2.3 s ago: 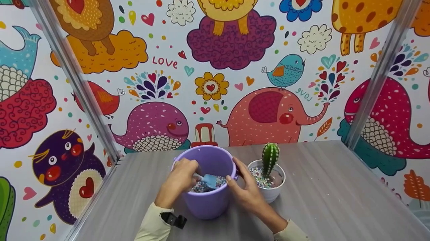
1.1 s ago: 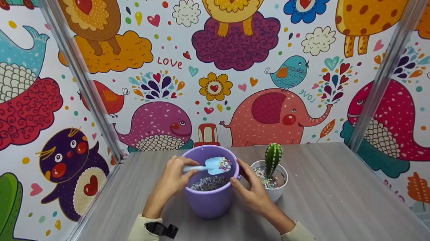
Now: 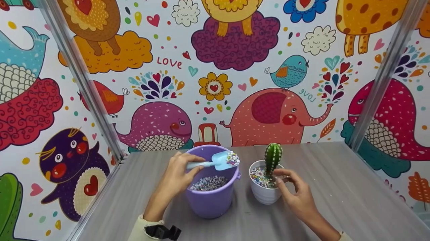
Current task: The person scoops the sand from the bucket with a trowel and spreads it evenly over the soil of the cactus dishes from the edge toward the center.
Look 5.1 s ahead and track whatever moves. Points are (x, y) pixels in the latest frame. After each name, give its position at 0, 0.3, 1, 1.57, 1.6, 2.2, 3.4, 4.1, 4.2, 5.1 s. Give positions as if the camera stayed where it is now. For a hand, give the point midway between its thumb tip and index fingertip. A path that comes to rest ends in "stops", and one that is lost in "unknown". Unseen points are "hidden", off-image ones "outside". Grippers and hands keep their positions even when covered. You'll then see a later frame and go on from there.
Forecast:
light blue plastic trowel: (219, 161) (228, 163) (242, 165) (250, 170) (250, 171) (253, 174) (257, 176) (258, 179) (259, 179) (252, 168)
left hand: (204, 167) (213, 169) (228, 169) (238, 173) (239, 173) (243, 176) (246, 177) (248, 182) (249, 181) (242, 169)
right hand: (275, 178) (283, 173) (275, 177) (273, 179) stops

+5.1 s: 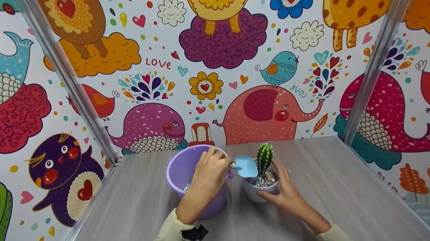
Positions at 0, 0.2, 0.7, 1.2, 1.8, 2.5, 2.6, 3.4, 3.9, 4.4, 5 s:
light blue plastic trowel: (243, 167) (242, 165) (234, 160) (220, 159) (207, 161) (198, 168) (196, 170) (192, 185) (194, 185) (199, 183) (203, 181)
left hand: (233, 168) (231, 167) (219, 165) (204, 165) (191, 168) (186, 171) (185, 172) (185, 176) (188, 178) (189, 182) (191, 181)
right hand: (264, 178) (264, 178) (268, 170) (268, 165) (233, 175) (224, 169) stops

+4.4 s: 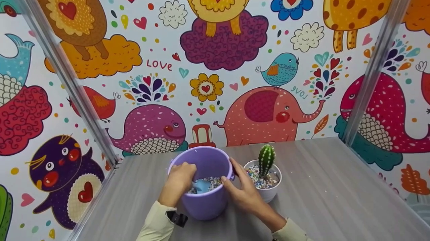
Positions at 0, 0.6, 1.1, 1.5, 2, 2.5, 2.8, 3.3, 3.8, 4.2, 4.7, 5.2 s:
light blue plastic trowel: (200, 185) (205, 183) (207, 180) (208, 178) (207, 173) (205, 172) (206, 171) (207, 169) (209, 167) (217, 167) (230, 170) (240, 173)
left hand: (190, 183) (192, 183) (196, 182) (196, 181) (194, 178) (191, 178) (191, 177) (192, 176) (195, 174) (202, 175) (216, 177) (227, 178)
right hand: (226, 170) (225, 171) (226, 170) (226, 170) (226, 171) (228, 173) (231, 177) (245, 181) (268, 178) (278, 174) (272, 175) (269, 179)

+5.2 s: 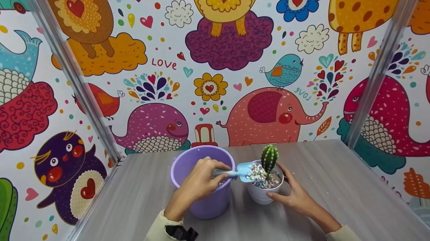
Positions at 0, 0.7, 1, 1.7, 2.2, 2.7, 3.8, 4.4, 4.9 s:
light blue plastic trowel: (243, 172) (247, 176) (248, 176) (249, 178) (249, 179) (249, 180) (250, 182) stops
left hand: (230, 177) (237, 179) (238, 179) (240, 181) (241, 183) (241, 184) (243, 187) stops

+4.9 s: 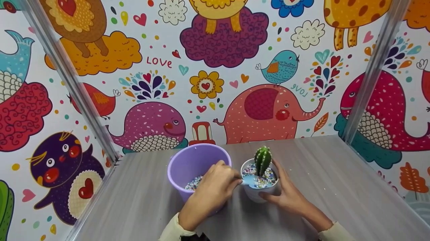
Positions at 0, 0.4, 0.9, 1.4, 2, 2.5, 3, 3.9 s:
light blue plastic trowel: (249, 181) (248, 181) (250, 181) (250, 181) (253, 183) (256, 182) stops

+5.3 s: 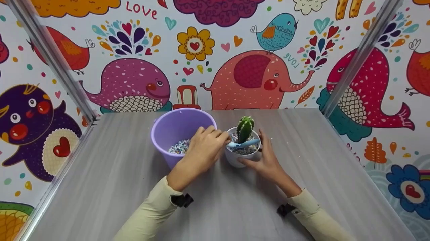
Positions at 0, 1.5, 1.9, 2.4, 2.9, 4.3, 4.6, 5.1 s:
light blue plastic trowel: (241, 145) (238, 146) (232, 143) (217, 135) (201, 129) (177, 144) (173, 146) (178, 148)
left hand: (229, 143) (224, 143) (214, 144) (197, 138) (181, 134) (169, 140) (168, 138) (172, 140)
right hand: (249, 147) (249, 147) (250, 145) (248, 147) (228, 156) (207, 141) stops

